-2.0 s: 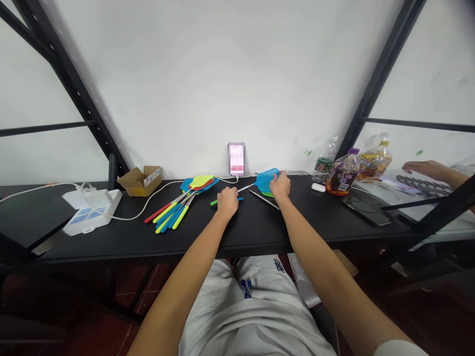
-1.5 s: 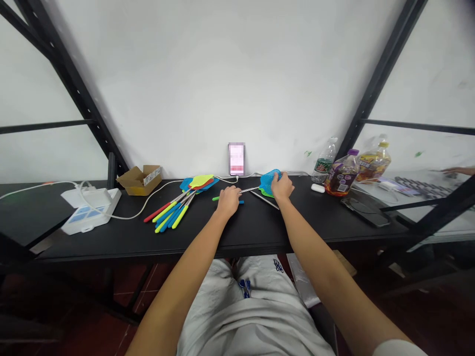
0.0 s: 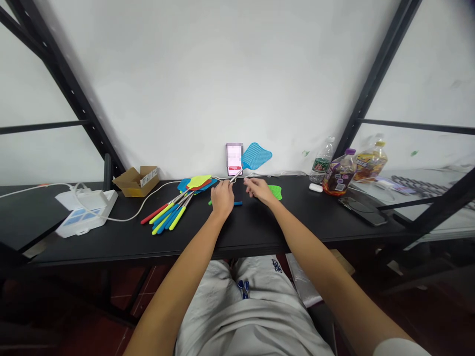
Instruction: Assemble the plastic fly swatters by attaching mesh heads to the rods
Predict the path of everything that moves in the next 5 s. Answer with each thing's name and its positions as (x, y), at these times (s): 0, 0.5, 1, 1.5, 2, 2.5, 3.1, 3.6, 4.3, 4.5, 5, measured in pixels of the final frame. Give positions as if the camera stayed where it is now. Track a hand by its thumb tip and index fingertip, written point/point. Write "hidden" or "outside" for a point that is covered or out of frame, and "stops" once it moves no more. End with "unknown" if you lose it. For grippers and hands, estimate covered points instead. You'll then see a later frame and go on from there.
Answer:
blue mesh swatter head: (257, 155) (259, 154) (269, 142) (289, 179) (287, 182) (293, 184) stops
rod with green handle: (226, 186) (236, 188) (269, 184) (307, 206) (309, 207) stops
silver metal rod: (262, 200) (262, 200) (262, 200) (262, 200) (262, 200) (257, 198) (259, 190) (264, 184) (258, 182) (257, 183) (254, 185)
blue swatter handle: (237, 203) hidden hidden hidden hidden (235, 197) (229, 188) (238, 197) stops
left hand: (231, 184)/(232, 184) (240, 187)/(240, 184) (240, 188)/(239, 195) (240, 190)/(238, 199) (240, 197)/(235, 199) (236, 197)/(234, 198) (231, 189)/(233, 187) (243, 195)/(244, 198) stops
right hand: (245, 179)/(244, 185) (241, 181)/(241, 184) (269, 168)/(268, 174) (298, 195)/(302, 200) (291, 189)/(294, 191) (249, 195)/(252, 195) (252, 184)/(253, 192) (264, 173)/(261, 183) (263, 173)/(261, 181) (262, 174)/(260, 182) (249, 185)/(252, 192)

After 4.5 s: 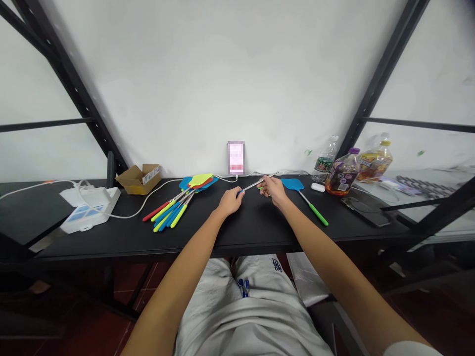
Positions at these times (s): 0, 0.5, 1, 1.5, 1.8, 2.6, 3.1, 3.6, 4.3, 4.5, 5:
green mesh swatter head: (266, 191) (266, 191) (266, 191) (266, 191) (268, 190) (270, 192) (269, 193) (270, 187) (272, 178) stops
silver metal rod: (258, 182) (255, 184) (255, 184) (252, 183) (243, 179) (244, 181) (246, 183) (246, 185) stops
blue swatter handle: (239, 196) (240, 196) (239, 197) hidden hidden hidden hidden (217, 204) (215, 202) stops
right hand: (263, 173)/(261, 181) (250, 184)/(253, 191) (248, 186)/(248, 193) (253, 182)/(253, 191) (271, 183)/(276, 185) (268, 195)/(279, 190) (267, 196)/(277, 190) unknown

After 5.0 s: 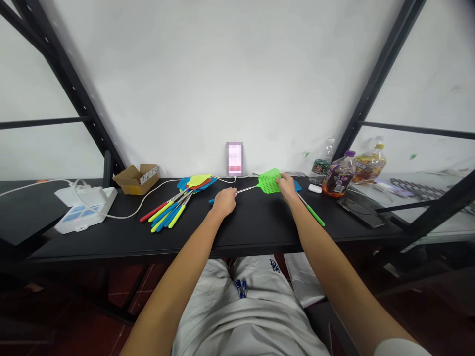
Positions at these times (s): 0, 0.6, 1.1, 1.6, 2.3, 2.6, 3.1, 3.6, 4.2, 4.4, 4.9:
green mesh swatter head: (269, 181) (267, 181) (264, 165) (269, 162) (264, 178) (271, 181) (271, 176) (264, 173) (265, 179) (265, 178) (268, 176)
silver metal rod: (246, 189) (245, 190) (244, 182) (255, 184) (275, 191) (281, 195) (275, 196) (254, 193) (249, 197) stops
blue swatter handle: (212, 201) (213, 202) (229, 201) (245, 200) (285, 207) (292, 211) (280, 215) (244, 216) (235, 218) stops
left hand: (235, 194)/(237, 198) (236, 195)/(238, 199) (238, 190)/(240, 193) (251, 196)/(250, 199) (247, 195)/(244, 204) (247, 196)/(243, 204) (247, 196)/(244, 203) (254, 196)/(250, 202) stops
right hand: (277, 179)/(273, 177) (273, 178)/(270, 177) (272, 171)/(275, 176) (255, 179)/(255, 185) (272, 191)/(275, 193) (280, 197)/(284, 195) (273, 194)/(275, 197) (253, 193)/(254, 192) (261, 181)/(260, 184) (261, 180)/(261, 183) (266, 174)/(267, 179)

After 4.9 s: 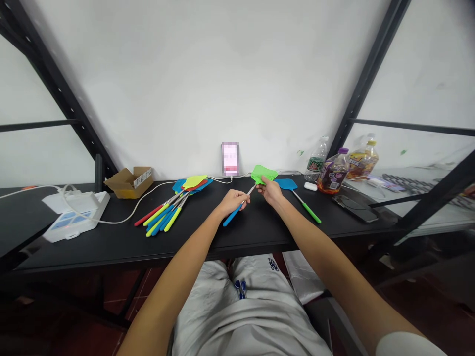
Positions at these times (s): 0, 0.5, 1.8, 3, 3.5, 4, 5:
blue mesh swatter head: (286, 184) (286, 184) hidden (252, 178) (251, 177) (252, 172) (275, 174)
green mesh swatter head: (263, 175) (254, 188) stops
rod with green handle: (306, 206) (306, 206) hidden (232, 214) (232, 215) (233, 215) (229, 210)
silver metal rod: (247, 195) (236, 193) hidden hidden hidden hidden hidden
left hand: (249, 198)/(249, 204) (236, 199)/(235, 201) (246, 195)/(241, 202) (248, 192)/(246, 195) (247, 191)/(245, 197) (249, 188)/(246, 196) (245, 186)/(243, 193)
right hand: (262, 174)/(263, 179) (261, 187)/(266, 189) unknown

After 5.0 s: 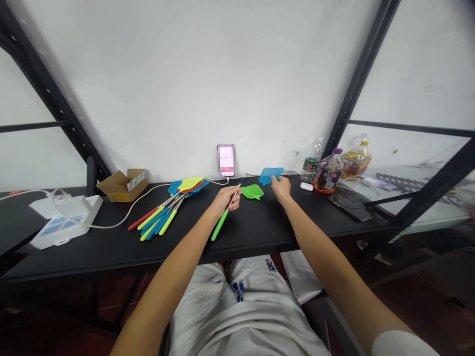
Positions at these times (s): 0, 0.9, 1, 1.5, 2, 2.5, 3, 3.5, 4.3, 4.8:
blue mesh swatter head: (271, 175) (275, 188) (275, 188) (275, 188) (275, 188) (275, 188) (275, 188) (275, 188) (275, 188) (268, 187)
green mesh swatter head: (252, 192) (252, 191) (252, 191) (255, 179) (253, 175) (253, 177) (252, 178) (259, 170) (289, 179) (290, 185)
rod with green handle: (226, 212) (227, 214) (228, 215) (228, 215) (228, 214) (227, 216) (227, 216) (240, 205) (301, 207) (300, 207)
left hand: (242, 187)/(240, 194) (244, 193)/(242, 196) (244, 193)/(242, 197) (245, 195)/(243, 198) (246, 192)/(244, 196) (249, 194)/(247, 199) (249, 194)/(246, 198) (249, 190)/(245, 196) (232, 200)/(224, 198) (229, 199)/(226, 199)
right hand: (271, 176)/(274, 182) (247, 193)/(259, 188) (247, 195)/(259, 188) (254, 177)/(258, 178) (250, 179)/(253, 181) (251, 181)/(253, 182) (250, 184)/(251, 184) (252, 176)/(252, 181) (287, 185)/(296, 187) (263, 188)/(276, 191)

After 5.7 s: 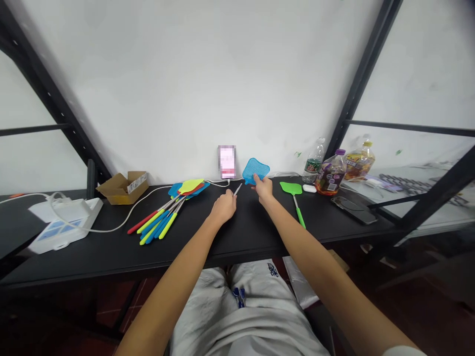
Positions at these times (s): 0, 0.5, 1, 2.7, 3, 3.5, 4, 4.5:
blue mesh swatter head: (255, 171) (258, 171) (257, 172) (248, 176) (249, 181) (250, 191) (254, 189) (263, 182)
green mesh swatter head: (291, 188) (291, 188) (291, 188) (291, 188) (296, 188) (277, 187) (272, 182) (272, 182)
silver metal rod: (237, 191) (239, 190) (240, 190) (238, 193) (238, 196) (240, 204) (257, 206) (274, 199)
blue swatter handle: hidden hidden hidden hidden hidden (229, 224) (259, 226) (284, 218)
left hand: (235, 196)/(233, 198) (238, 196)/(235, 201) (239, 197)/(236, 201) (238, 198)/(235, 201) (237, 202)/(235, 205) (242, 203)/(238, 206) (244, 206)/(249, 204) (245, 207)/(249, 206)
right hand: (253, 173)/(254, 178) (255, 171)/(256, 176) (256, 175)/(255, 177) (263, 180)/(263, 186) (272, 190)/(284, 185) (254, 188)/(272, 191) (249, 197)/(268, 189) (267, 192)/(273, 191)

